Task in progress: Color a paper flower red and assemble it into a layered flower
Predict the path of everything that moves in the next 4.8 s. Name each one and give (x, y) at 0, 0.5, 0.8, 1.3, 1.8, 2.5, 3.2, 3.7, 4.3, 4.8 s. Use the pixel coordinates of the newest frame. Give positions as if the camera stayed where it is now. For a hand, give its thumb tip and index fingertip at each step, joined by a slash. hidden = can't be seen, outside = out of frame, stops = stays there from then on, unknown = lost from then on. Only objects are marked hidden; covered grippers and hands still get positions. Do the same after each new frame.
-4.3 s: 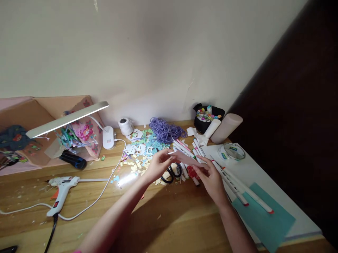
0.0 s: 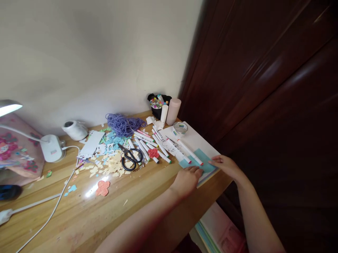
light blue paper sheet: (200, 164) (213, 179) (185, 179) (84, 180) (64, 184) (82, 182) (85, 182) (84, 183) (90, 194) (98, 196)
black scissors: (129, 156) (129, 156) (129, 156) (127, 158) (130, 173) (120, 203) (122, 202) (119, 205) (134, 199) (130, 202)
left hand: (199, 177)/(203, 172) (205, 191)/(212, 186) (166, 185)/(165, 173) (80, 190)/(78, 182) (62, 195)/(61, 191) (75, 193)/(72, 188) (79, 193)/(74, 187) (74, 194)/(72, 188) (74, 206)/(76, 195) (81, 208)/(84, 196)
right hand: (209, 160)/(211, 160) (221, 172)/(221, 169) (208, 169)/(211, 165) (130, 166)/(128, 160) (121, 179)/(123, 180) (115, 202)/(120, 213) (115, 202)/(122, 212) (114, 205)/(120, 217) (129, 203)/(142, 210) (122, 210)/(141, 209)

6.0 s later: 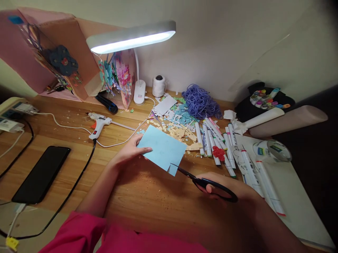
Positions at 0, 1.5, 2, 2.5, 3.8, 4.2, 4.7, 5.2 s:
light blue paper sheet: (162, 149) (225, 138) stops
black scissors: (202, 183) (261, 171) (205, 154) stops
small blue paper piece: (173, 169) (230, 165) (183, 150) (170, 152) (172, 158) (172, 160) (172, 163) (174, 161)
left hand: (155, 149)/(154, 140) (229, 140)/(223, 134) (187, 152)/(183, 149) (171, 151)/(170, 151) (175, 159)/(174, 165) (174, 161)/(172, 169) (172, 161)/(167, 170) (173, 162)/(170, 170)
right hand: (207, 188)/(207, 192) (235, 164)/(239, 169) (202, 156)/(202, 157) (190, 154)/(189, 151) (176, 159)/(173, 156) (175, 161)/(174, 160) (176, 166)/(174, 165) (176, 162)/(175, 161)

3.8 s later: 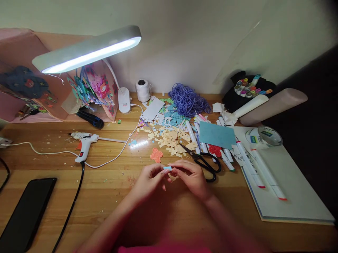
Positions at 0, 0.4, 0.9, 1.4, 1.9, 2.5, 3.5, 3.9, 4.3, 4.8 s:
black scissors: (201, 160) (201, 160) (201, 160) (201, 160) (201, 160) (201, 160) (200, 162) (206, 170) (179, 197) (176, 208)
small blue paper piece: (167, 169) (169, 170) (169, 174) (170, 171) (173, 174) (171, 169) (161, 157) (163, 161) (163, 161) (168, 167)
left hand: (171, 170)/(172, 175) (170, 171)/(170, 180) (168, 171)/(165, 183) (170, 173)/(169, 181) (171, 173)/(171, 182) (169, 172)/(172, 173) (159, 158)/(161, 161) (162, 162)/(161, 165) (161, 162)/(160, 168) (168, 168)/(165, 175)
right hand: (173, 169)/(168, 166) (172, 171)/(170, 170) (174, 176)/(171, 177) (173, 173)/(171, 171) (176, 173)/(174, 173) (174, 170)/(173, 170) (207, 171)/(208, 167) (205, 178)/(206, 173) (177, 199)/(174, 198) (179, 210)/(169, 210)

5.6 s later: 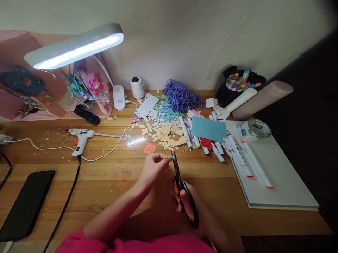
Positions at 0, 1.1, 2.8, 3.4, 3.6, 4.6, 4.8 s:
black scissors: (181, 187) (191, 160) hidden (189, 176) (205, 169) (193, 165) (185, 162)
small blue paper piece: (173, 157) (149, 172) (176, 151) (178, 148) (176, 156) (132, 166) (132, 166)
left hand: (176, 156)/(171, 163) (149, 172)/(147, 173) (176, 150)/(174, 156) (180, 146)/(176, 155) (175, 153)/(174, 156) (100, 153)/(102, 154) (82, 155)/(76, 152)
right hand: (180, 189)/(175, 196) (189, 162)/(195, 161) unknown

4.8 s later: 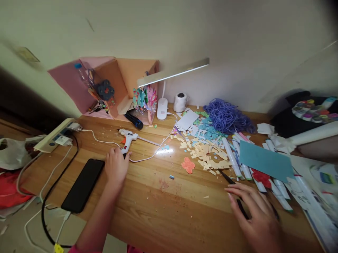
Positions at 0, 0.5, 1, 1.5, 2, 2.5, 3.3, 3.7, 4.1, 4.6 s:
black scissors: (238, 192) (250, 199) stops
small blue paper piece: (172, 177) (172, 177) (172, 177) (170, 173) (169, 171) (170, 172) (168, 173) stops
white hot glue gun: (128, 139) (150, 148) (208, 176) (207, 178) (207, 179) (206, 180) (205, 180) (202, 183) (200, 188) (194, 187)
left hand: (130, 152)/(124, 149) (150, 163)/(145, 168) (176, 182)/(173, 176) (173, 174)/(170, 170) (171, 172)/(167, 167) (173, 174)/(169, 168) (169, 175)/(170, 171) (166, 176)/(168, 176) (168, 176)/(165, 173) (166, 174)/(166, 171)
right hand: (231, 198)/(227, 192) (181, 201)/(173, 191) (201, 180)/(191, 183) (200, 184)/(191, 189) (196, 189)/(192, 190) (198, 187)/(191, 193) (198, 186)/(190, 182) (196, 188)/(188, 188) (193, 190)/(191, 206) (188, 189)/(190, 208)

